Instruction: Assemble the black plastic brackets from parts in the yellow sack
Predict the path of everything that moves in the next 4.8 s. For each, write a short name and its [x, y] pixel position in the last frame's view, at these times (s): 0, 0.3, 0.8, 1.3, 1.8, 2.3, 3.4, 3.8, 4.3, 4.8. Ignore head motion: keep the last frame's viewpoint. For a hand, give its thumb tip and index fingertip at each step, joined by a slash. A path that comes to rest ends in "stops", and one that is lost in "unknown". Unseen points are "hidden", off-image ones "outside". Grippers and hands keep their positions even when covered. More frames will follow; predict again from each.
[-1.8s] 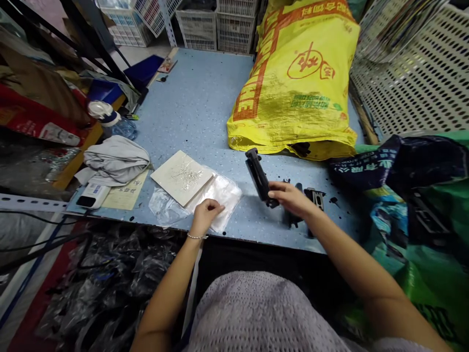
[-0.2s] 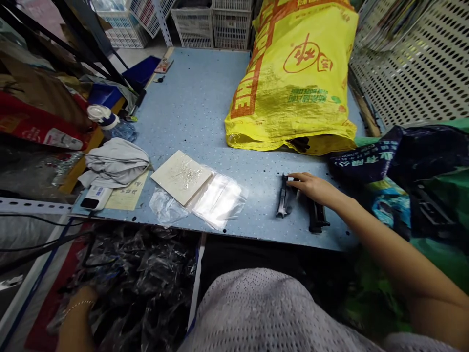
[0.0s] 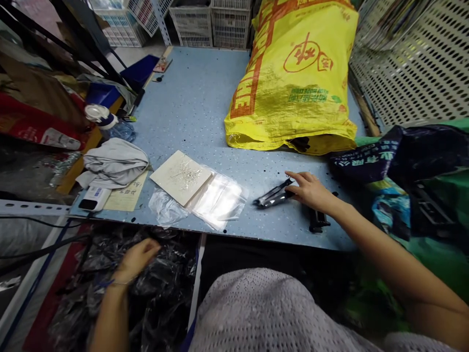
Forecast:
black plastic bracket: [273, 195] [267, 186] [245, 191] [233, 199] hidden hidden hidden hidden hidden hidden
black plastic bracket: [317, 215] [317, 215] [317, 215] [317, 215] [317, 215] [305, 208] [230, 206] [220, 211] hidden hidden
small clear plastic bag: hidden [219, 196] [222, 199] [231, 197] hidden hidden hidden hidden hidden hidden
left hand: [163, 247]/[160, 252] [236, 202]/[236, 203] [211, 203]/[218, 201] [233, 229]/[243, 210] [135, 280]/[137, 270] [178, 235]/[178, 237] [204, 199]/[210, 187] [212, 216]/[223, 199] [146, 272]/[146, 269] [153, 257]/[142, 265]
right hand: [291, 193]/[285, 189] [278, 203]/[271, 190] [252, 207]/[244, 199] [241, 208]/[235, 201] [297, 209]/[285, 199] [303, 189]/[288, 186] [238, 214]/[234, 219] [226, 216]/[227, 219] [230, 228]/[224, 226] [289, 172]/[282, 167]

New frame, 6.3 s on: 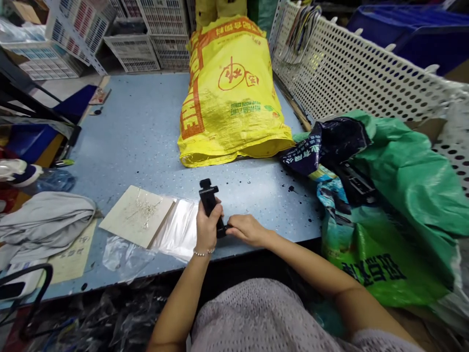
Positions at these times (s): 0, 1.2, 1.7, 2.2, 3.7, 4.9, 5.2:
black plastic bracket: [212, 206] [262, 220] stops
black plastic bracket: hidden hidden hidden [229, 172] [243, 211] [252, 215] [252, 215]
black plastic bracket: hidden hidden hidden hidden [228, 162] [217, 204] [239, 216]

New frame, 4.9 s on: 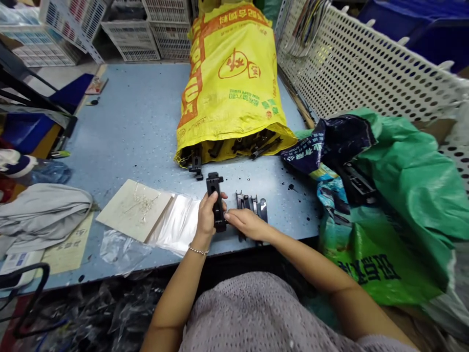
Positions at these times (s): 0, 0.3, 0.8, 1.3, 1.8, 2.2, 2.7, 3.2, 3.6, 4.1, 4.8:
black plastic bracket: [216, 200] [238, 213] [237, 221] stops
black plastic bracket: hidden hidden [226, 198] [216, 206] [207, 217] [224, 211] [219, 222] stops
black plastic bracket: hidden hidden hidden hidden hidden hidden [208, 173] [204, 217] [192, 227] [223, 217] [190, 225]
left hand: [215, 191]/[223, 194] [239, 215]/[223, 198] [230, 189]/[233, 187] [221, 195]/[217, 193] [215, 210]/[204, 199] [239, 219]/[221, 199] [194, 198]/[206, 191] [207, 212]/[208, 205] [193, 229]/[197, 222] [192, 232]/[192, 230] [165, 231]/[169, 214]
right hand: [226, 216]/[231, 227] [251, 150]/[254, 149] [240, 212]/[232, 204] [224, 232]/[228, 224] [233, 220]/[235, 221] [247, 193]/[244, 185] [216, 175]/[210, 176] [204, 194]/[211, 194] [210, 242]/[216, 254] [233, 228]/[228, 221] [193, 234]/[194, 247]

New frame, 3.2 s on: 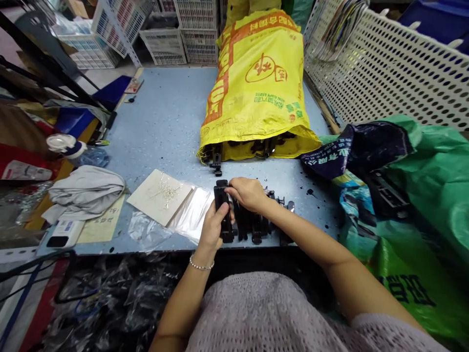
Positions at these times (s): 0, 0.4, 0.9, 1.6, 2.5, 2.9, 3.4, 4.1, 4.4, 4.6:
black plastic bracket: [243, 221] [243, 221] [243, 221] [243, 221] [243, 221] [243, 221] [227, 212] [201, 209] stops
black plastic bracket: [224, 209] [212, 217] [241, 212] [209, 215] [203, 222] [146, 281] hidden hidden hidden hidden
small clear plastic bag: hidden hidden [200, 213] [196, 216] [200, 215] [145, 278] hidden hidden hidden hidden
left hand: [228, 204]/[228, 199] [214, 218]/[217, 213] [208, 223]/[208, 222] [184, 219]/[189, 204] [195, 257]/[200, 242] [150, 320]/[157, 301] unknown
right hand: [225, 188]/[231, 189] [228, 233]/[231, 246] [250, 223]/[245, 216] [211, 224]/[211, 237] [207, 229]/[210, 239] [218, 244]/[205, 245] [242, 201]/[234, 199] [207, 225]/[205, 220] [209, 228]/[201, 221] [202, 225]/[200, 219]

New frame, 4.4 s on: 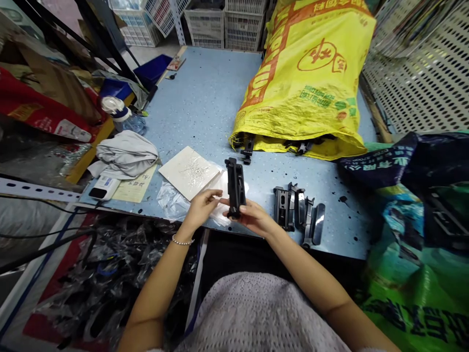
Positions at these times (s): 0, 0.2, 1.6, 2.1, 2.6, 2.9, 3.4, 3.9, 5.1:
black plastic bracket: [296, 207] [296, 207] [296, 207] [296, 207] [296, 207] [296, 207] [296, 207] [293, 207] [241, 205]
black plastic bracket: [281, 208] [281, 208] [269, 207] [261, 192] [238, 188] [236, 212] [181, 236] hidden hidden
small clear plastic bag: hidden hidden hidden [225, 194] [224, 198] [223, 194] [181, 234] hidden hidden
left hand: [216, 200]/[221, 192] [209, 203]/[219, 199] [104, 285]/[103, 285] [234, 206]/[236, 206] [214, 201]/[221, 200] [212, 204]/[217, 184] [190, 266]/[199, 248] [156, 248]/[153, 256] [215, 196]/[219, 183]
right hand: [240, 208]/[231, 201] [232, 205]/[228, 200] [279, 196]/[263, 193] [274, 187]/[268, 184] [238, 200]/[236, 200] [245, 226]/[243, 227] [251, 228]/[239, 221] [291, 212]/[296, 204] [243, 214]/[239, 215]

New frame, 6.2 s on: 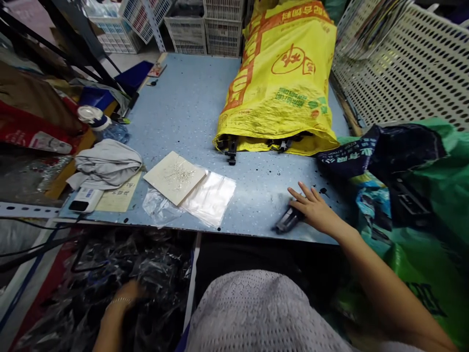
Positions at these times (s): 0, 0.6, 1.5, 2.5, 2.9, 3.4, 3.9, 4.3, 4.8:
black plastic bracket: [290, 217] [231, 190] [197, 206] hidden hidden hidden hidden hidden hidden
black plastic bracket: [232, 149] [232, 149] [232, 149] [232, 149] [232, 149] [244, 151] [250, 198] [248, 190] [253, 197]
small clear plastic bag: hidden [214, 197] [201, 200] hidden hidden hidden hidden hidden hidden
right hand: [302, 212]/[288, 204] [238, 195]/[228, 197] [218, 220]/[212, 214] [214, 235]/[211, 234] [224, 226]/[220, 226] [269, 159]/[264, 158] [267, 179]/[263, 178] [265, 194]/[264, 196] [270, 182]/[270, 180]

